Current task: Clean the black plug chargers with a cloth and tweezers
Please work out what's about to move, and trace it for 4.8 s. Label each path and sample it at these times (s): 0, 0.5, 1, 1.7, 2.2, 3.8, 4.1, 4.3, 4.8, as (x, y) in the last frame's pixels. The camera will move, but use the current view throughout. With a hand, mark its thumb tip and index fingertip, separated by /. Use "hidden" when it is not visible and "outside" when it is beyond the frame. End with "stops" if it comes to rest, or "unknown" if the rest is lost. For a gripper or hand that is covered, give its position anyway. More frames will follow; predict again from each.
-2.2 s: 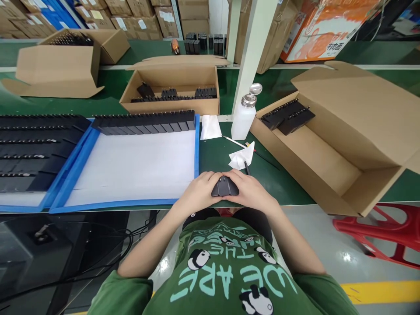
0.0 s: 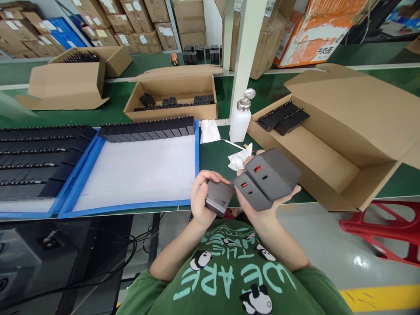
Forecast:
black plug charger: (219, 197) (222, 202) (215, 197) (204, 191) (222, 205) (296, 119) stops
pair of black plug chargers: (268, 179) (240, 177) (236, 170) (268, 176) (277, 180) (307, 122) (307, 125) stops
left hand: (206, 180)/(218, 182) (211, 183)/(217, 176) (193, 173)/(209, 174) (184, 167)/(206, 173) (235, 199)/(238, 159) (295, 141)/(293, 131) (207, 144)/(204, 136) (170, 129)/(166, 120) (175, 126)/(173, 118)
right hand: (287, 180)/(261, 141) (257, 174)/(228, 155) (252, 165)/(235, 161) (287, 161)/(248, 161) (300, 167)/(261, 160) (304, 124)/(310, 118) (300, 128)/(310, 107) (227, 142)/(227, 124) (173, 126)/(174, 117)

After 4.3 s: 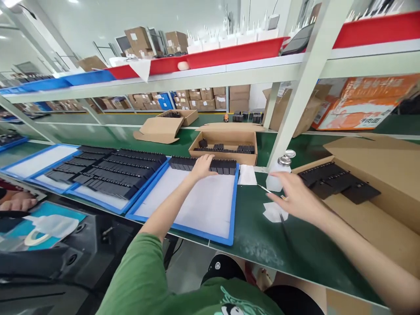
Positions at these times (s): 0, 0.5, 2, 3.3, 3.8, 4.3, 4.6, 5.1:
bunch of black plug chargers: (214, 166) (219, 166) (199, 220) (199, 232) (198, 230) (205, 225) (208, 228) (259, 237)
pair of black plug chargers: (230, 167) (227, 166) (216, 199) (222, 202) stops
white cleaning cloth: (275, 212) (275, 212) (275, 212) (290, 188) (274, 229) (270, 223) (280, 217) (371, 270)
left hand: (218, 168)/(217, 161) (222, 166)/(221, 160) (212, 225)/(199, 209) (209, 235)/(197, 219) (210, 234)/(197, 220) (216, 229)/(202, 215) (219, 231)/(207, 216) (265, 248)/(257, 226)
right hand: (268, 190)/(269, 174) (221, 166)/(223, 160) (215, 210)/(217, 193) (290, 196)/(286, 194) (274, 255)/(266, 235) (276, 261)/(269, 236) (267, 238)/(268, 225) (381, 284)/(357, 239)

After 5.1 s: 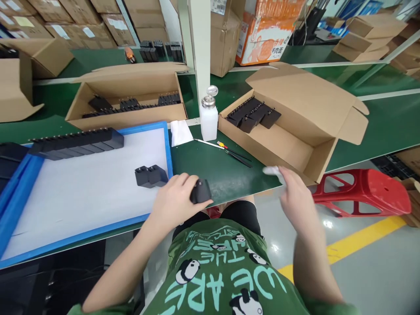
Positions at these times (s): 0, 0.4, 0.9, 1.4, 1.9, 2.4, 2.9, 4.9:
bunch of black plug chargers: (200, 191) (215, 183) (205, 186) stops
pair of black plug chargers: (151, 177) (151, 177) (149, 176) (233, 171) (229, 180) stops
black plug charger: hidden hidden (193, 190) (193, 190) (192, 191) (193, 189) (194, 190) (172, 203)
white cleaning cloth: (274, 173) (234, 154) (234, 154) (234, 154) (234, 154) (237, 154) (218, 152) (191, 165)
black tweezers: (239, 159) hidden hidden hidden hidden hidden hidden (236, 232)
left hand: (206, 197)/(195, 182) (218, 198)/(212, 171) (162, 183)/(146, 164) (238, 185)/(226, 160) (212, 203)/(204, 167) (198, 200)/(191, 174) (197, 199)/(193, 179) (183, 207)/(159, 188)
right hand: (278, 178)/(267, 156) (225, 182)/(217, 162) (204, 201)/(200, 172) (235, 196)/(245, 155) (230, 191)/(229, 167) (255, 156)/(254, 156) (225, 149)/(223, 149) (221, 226)/(198, 222)

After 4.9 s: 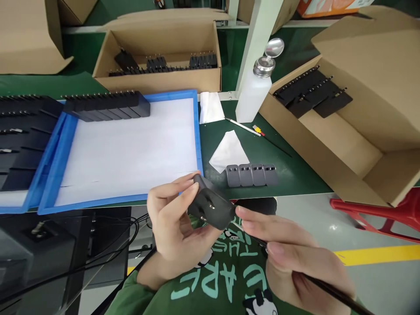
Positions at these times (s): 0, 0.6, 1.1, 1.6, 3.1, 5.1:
black plug charger: (211, 203) (215, 211) (212, 210) (210, 208) (209, 205) (203, 193)
black tweezers: (322, 285) outside (319, 311) (311, 307) (313, 288) (362, 189)
left hand: (218, 204)/(202, 184) (220, 211)/(204, 196) (218, 210)/(200, 194) (217, 209)/(199, 193) (216, 207)/(201, 190) (214, 198)/(193, 173)
right hand: (280, 254)/(266, 259) (276, 269)/(264, 273) (273, 266)/(258, 265) (265, 258)/(255, 260) (259, 252)/(254, 249) (308, 178)/(306, 168)

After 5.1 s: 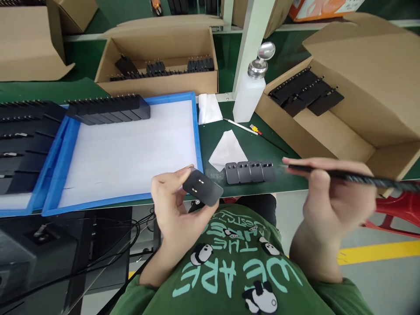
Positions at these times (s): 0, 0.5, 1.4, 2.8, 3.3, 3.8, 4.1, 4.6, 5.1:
black plug charger: (203, 187) (189, 175) (185, 175) (194, 182) (200, 189) (202, 191) (206, 192) (210, 193) (213, 189)
white cleaning cloth: (227, 150) (226, 151) (205, 172) (216, 187) (233, 169) (223, 195) (226, 193) (231, 191) (231, 190)
black tweezers: (348, 176) (312, 163) (267, 147) stops
left hand: (213, 192)/(193, 168) (207, 183)/(180, 160) (202, 182)/(174, 158) (212, 188)/(182, 166) (218, 192)/(188, 172) (221, 195)/(192, 174) (221, 197)/(196, 175) (225, 198)/(202, 176) (226, 197)/(205, 174)
right hand: (301, 170)/(299, 161) (228, 144)/(237, 144) (204, 192)/(201, 191) (216, 193)/(216, 189) (238, 175)/(238, 174) (230, 201)/(232, 202) (233, 202)/(235, 209) (234, 203)/(240, 210) (240, 194)/(243, 196)

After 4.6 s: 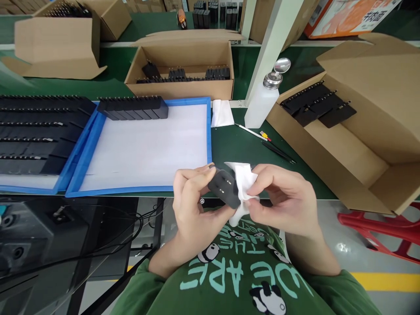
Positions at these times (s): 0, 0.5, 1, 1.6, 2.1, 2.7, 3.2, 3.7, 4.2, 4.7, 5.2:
black plug charger: (224, 187) (226, 184) (220, 185) (222, 183) (216, 184) (224, 190) (227, 196) (231, 198) (232, 197) (230, 198) (229, 200)
white cleaning cloth: (244, 186) (244, 186) (252, 182) (246, 189) (271, 148) (241, 147) stops
black tweezers: (278, 152) (278, 152) (278, 152) (278, 152) (276, 150) (275, 149) (376, 249) (351, 261) (340, 255) (334, 258) (332, 259)
left hand: (235, 195)/(220, 170) (237, 194)/(222, 169) (234, 193)/(215, 168) (230, 189)/(219, 165) (229, 192)/(208, 166) (239, 192)/(227, 167) (242, 195)/(230, 171) (240, 199)/(234, 172) (239, 198)/(235, 171) (239, 198)/(234, 173) (237, 199)/(232, 174)
right hand: (245, 199)/(252, 203) (251, 192)/(254, 192) (253, 202)/(242, 204) (246, 204)/(235, 204) (264, 151)/(262, 147) (277, 148)/(279, 143) (306, 226)/(324, 222) (282, 229)/(295, 222) (281, 229)/(293, 219) (279, 229)/(283, 224) (279, 231)/(276, 228)

